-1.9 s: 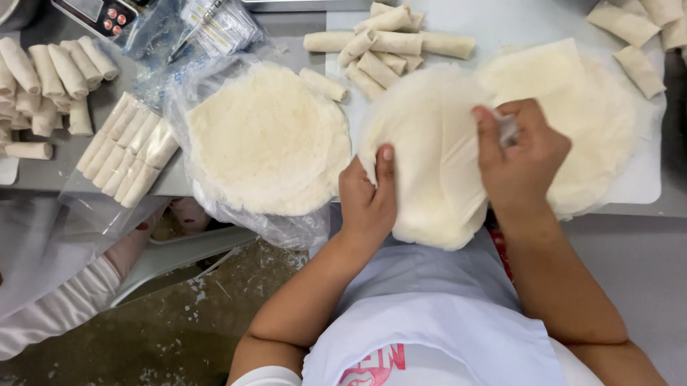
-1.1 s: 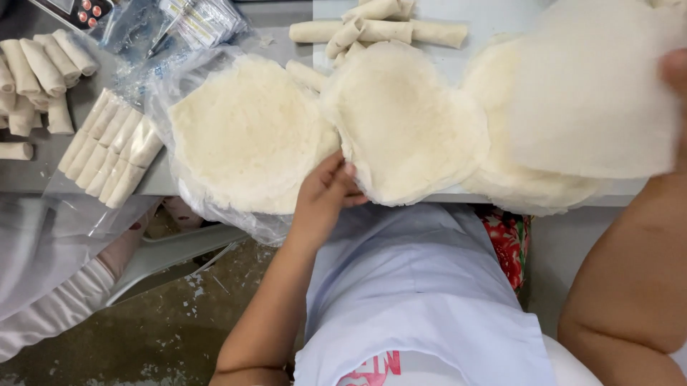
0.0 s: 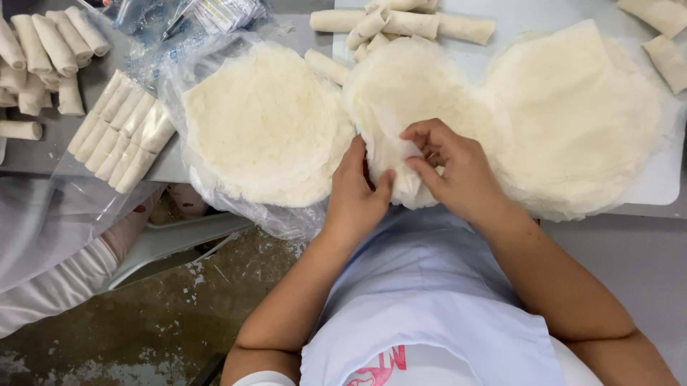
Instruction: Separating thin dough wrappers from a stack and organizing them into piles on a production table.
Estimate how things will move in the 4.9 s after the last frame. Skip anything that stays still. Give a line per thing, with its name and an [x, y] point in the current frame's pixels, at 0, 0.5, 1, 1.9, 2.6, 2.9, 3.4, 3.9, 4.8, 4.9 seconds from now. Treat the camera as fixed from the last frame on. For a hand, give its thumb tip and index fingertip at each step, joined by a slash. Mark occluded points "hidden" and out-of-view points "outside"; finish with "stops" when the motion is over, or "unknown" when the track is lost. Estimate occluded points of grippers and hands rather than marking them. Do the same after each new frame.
small stack of round dough wrappers: [410, 116] [409, 117] [410, 121] [409, 121] [405, 128] [428, 168] [437, 189] [415, 127] [401, 124] [400, 123]
thin round dough wrapper: [410, 114] [410, 115] [411, 118] [410, 118] [411, 119] [435, 152] [445, 167] [491, 147] [566, 115] [566, 115]
left hand: [393, 165]/[363, 129] [390, 170]/[361, 140] [409, 181]/[364, 137] [392, 194]/[367, 154] [388, 192]/[358, 146] [384, 196]/[383, 138] [406, 182]/[401, 145] [390, 128]/[368, 103] [395, 188]/[358, 158] [387, 183]/[361, 160]
right hand: [411, 156]/[408, 136] [420, 171]/[427, 164] [438, 184]/[435, 168] [413, 176]/[422, 182] [440, 159]/[443, 153] [442, 140]/[445, 111] [459, 130]/[471, 126] unknown

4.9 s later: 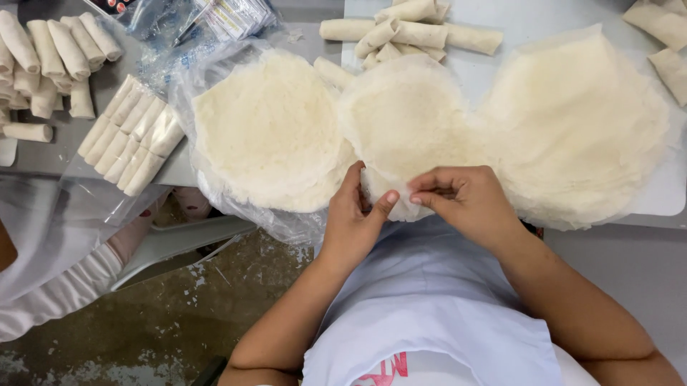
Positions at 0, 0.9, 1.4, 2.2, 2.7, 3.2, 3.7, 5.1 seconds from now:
small stack of round dough wrappers: [408, 131] [410, 132] [404, 130] [403, 141] [410, 167] [466, 188] [416, 133] [404, 131]
thin round dough wrapper: [408, 129] [409, 130] [404, 126] [406, 131] [412, 149] [516, 126] hidden [573, 128]
left hand: [395, 190]/[367, 166] [378, 190]/[370, 164] [391, 195]/[359, 157] [396, 206]/[384, 174] [391, 183]/[387, 154] [394, 157]/[406, 142] [370, 126]/[368, 125] [390, 201]/[382, 175]
right hand: [413, 199]/[408, 187] [408, 198]/[410, 196] [421, 147]/[413, 144] [422, 143]/[423, 141] [420, 164]/[427, 158] [562, 94]/[590, 87] unknown

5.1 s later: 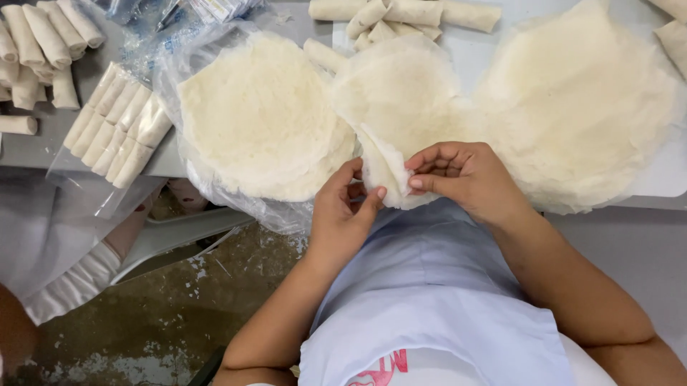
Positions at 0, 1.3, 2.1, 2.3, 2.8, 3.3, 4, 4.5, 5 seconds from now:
small stack of round dough wrappers: [399, 113] [401, 127] [402, 144] [419, 160] [446, 107] [433, 119] [433, 134] [447, 114] [423, 111]
thin round dough wrapper: [399, 109] [402, 120] [407, 123] [453, 121] [540, 110] [603, 103] [628, 96] [628, 96] hidden
thin round dough wrapper: hidden hidden hidden hidden hidden [453, 117] [481, 110] [542, 101] [580, 95]
left hand: [386, 186]/[377, 160] [384, 188]/[370, 156] [373, 164]/[373, 145] [367, 150]/[375, 124] [377, 121]/[379, 105] [387, 102]/[390, 105] [387, 115]/[392, 112] [374, 99]/[370, 90] [387, 184]/[362, 150]
right hand: [411, 186]/[411, 169] [403, 159]/[407, 151] [423, 148]/[417, 127] [458, 107]/[469, 107] unknown

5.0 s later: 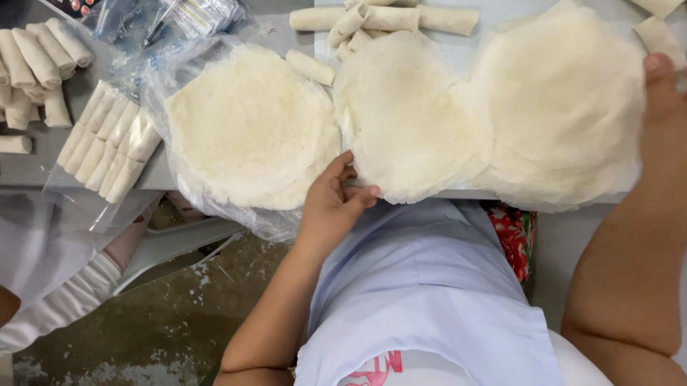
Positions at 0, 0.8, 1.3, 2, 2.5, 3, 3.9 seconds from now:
small stack of round dough wrappers: [408, 118] [401, 129] [396, 145] [418, 169] [436, 131] [416, 129] [406, 126]
thin round dough wrapper: hidden [401, 126] [395, 135] [435, 137] [487, 124] [553, 107] [553, 107]
left hand: [376, 191]/[351, 158] [381, 203]/[371, 160] [376, 176]/[364, 140] [369, 145]/[382, 147] [379, 117]/[360, 109] [381, 189]/[372, 160] [387, 198]/[386, 171]
right hand: [649, 54]/[670, 87] [401, 164]/[415, 165] [391, 169]/[399, 151] [458, 118]/[481, 117] unknown

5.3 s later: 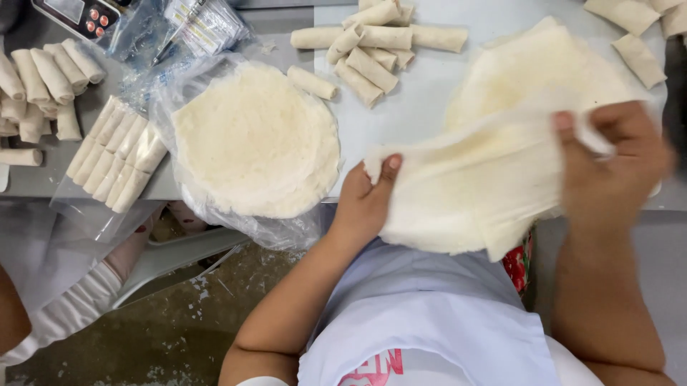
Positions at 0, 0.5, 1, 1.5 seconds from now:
small stack of round dough wrappers: [451, 204] [396, 139] [399, 133] [390, 136]
thin round dough wrapper: [494, 161] [616, 115] [543, 114] [543, 114]
left hand: [397, 156]/[407, 145] [358, 146]/[340, 149] [378, 198]/[370, 175] [363, 193]/[369, 174]
right hand: [561, 111]/[586, 128] [633, 153]/[665, 134] [389, 197]/[397, 193] [399, 184]/[390, 188]

